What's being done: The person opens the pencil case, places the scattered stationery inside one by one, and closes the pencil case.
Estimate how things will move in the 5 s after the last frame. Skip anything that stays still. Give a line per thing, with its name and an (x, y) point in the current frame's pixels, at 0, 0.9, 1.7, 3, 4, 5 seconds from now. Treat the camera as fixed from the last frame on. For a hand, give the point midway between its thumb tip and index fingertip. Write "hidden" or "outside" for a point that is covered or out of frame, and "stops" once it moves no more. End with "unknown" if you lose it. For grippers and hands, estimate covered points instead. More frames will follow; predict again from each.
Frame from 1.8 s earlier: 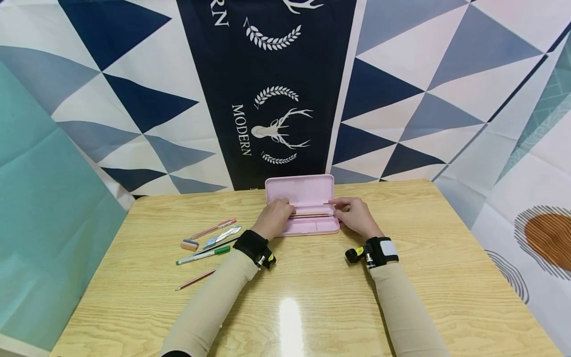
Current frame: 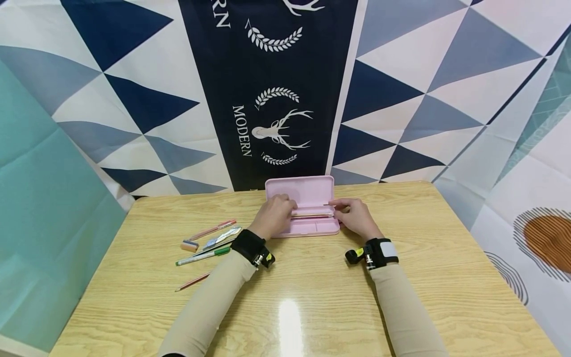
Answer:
left hand: (301, 211) (291, 209) (278, 210) (255, 215) (237, 220) (224, 225)

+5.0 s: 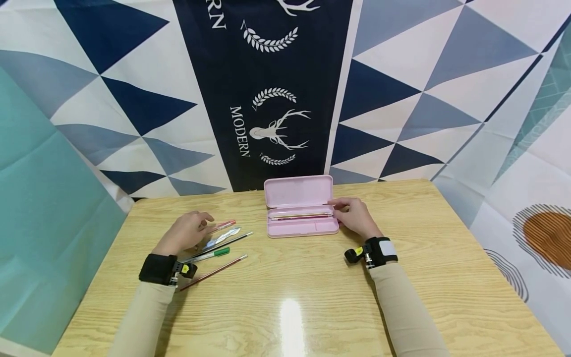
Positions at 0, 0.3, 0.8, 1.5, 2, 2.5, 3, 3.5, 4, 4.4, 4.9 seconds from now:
pink pen: (215, 229) (215, 229) (215, 229) (215, 229) (215, 229) (215, 229) (215, 229) (213, 224) (211, 220) stops
left hand: (223, 225) (221, 229) (219, 231) (216, 235) (215, 236) (215, 235) (216, 234) (214, 230) (214, 224) stops

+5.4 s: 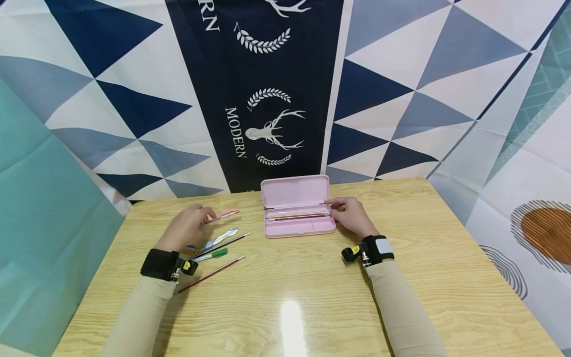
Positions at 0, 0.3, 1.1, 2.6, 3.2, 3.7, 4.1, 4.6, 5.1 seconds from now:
pink pen: (216, 218) (220, 217) (230, 214) (254, 210) (265, 212) (272, 209) (280, 207) (285, 208) (289, 209)
left hand: (220, 223) (224, 221) (234, 216) (257, 214) (267, 215) (274, 212) (282, 211) (287, 210) (291, 211)

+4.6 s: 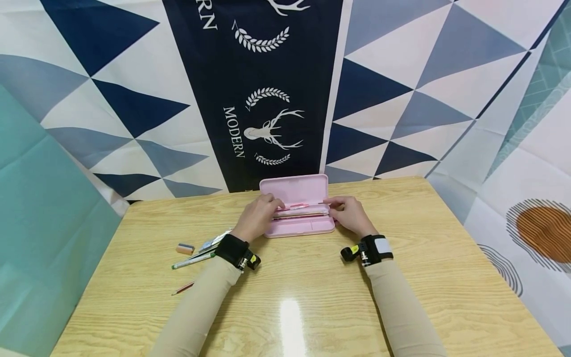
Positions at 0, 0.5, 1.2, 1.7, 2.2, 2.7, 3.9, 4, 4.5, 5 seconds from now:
left hand: (286, 210) (291, 211) (293, 212) (292, 212) (291, 213) (291, 213) (288, 205) (288, 206) (283, 210) (274, 216)

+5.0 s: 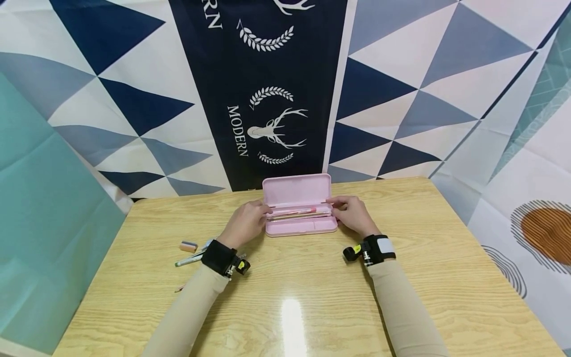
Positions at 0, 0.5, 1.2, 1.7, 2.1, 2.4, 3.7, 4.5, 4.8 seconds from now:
left hand: (277, 215) (268, 220) (254, 227) (246, 230) (239, 233) (232, 236) (221, 240) stops

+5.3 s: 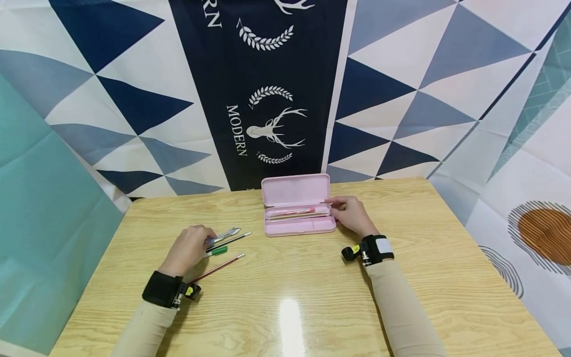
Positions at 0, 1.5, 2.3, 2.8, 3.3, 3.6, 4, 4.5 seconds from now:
light blue and white pen-shaped tool: (222, 236) (217, 220) (226, 217) (236, 216) (247, 215) (255, 215) (263, 216) (275, 217)
left hand: (222, 243) (217, 225) (228, 222) (237, 222) (249, 220) (256, 219) (264, 219) (275, 221)

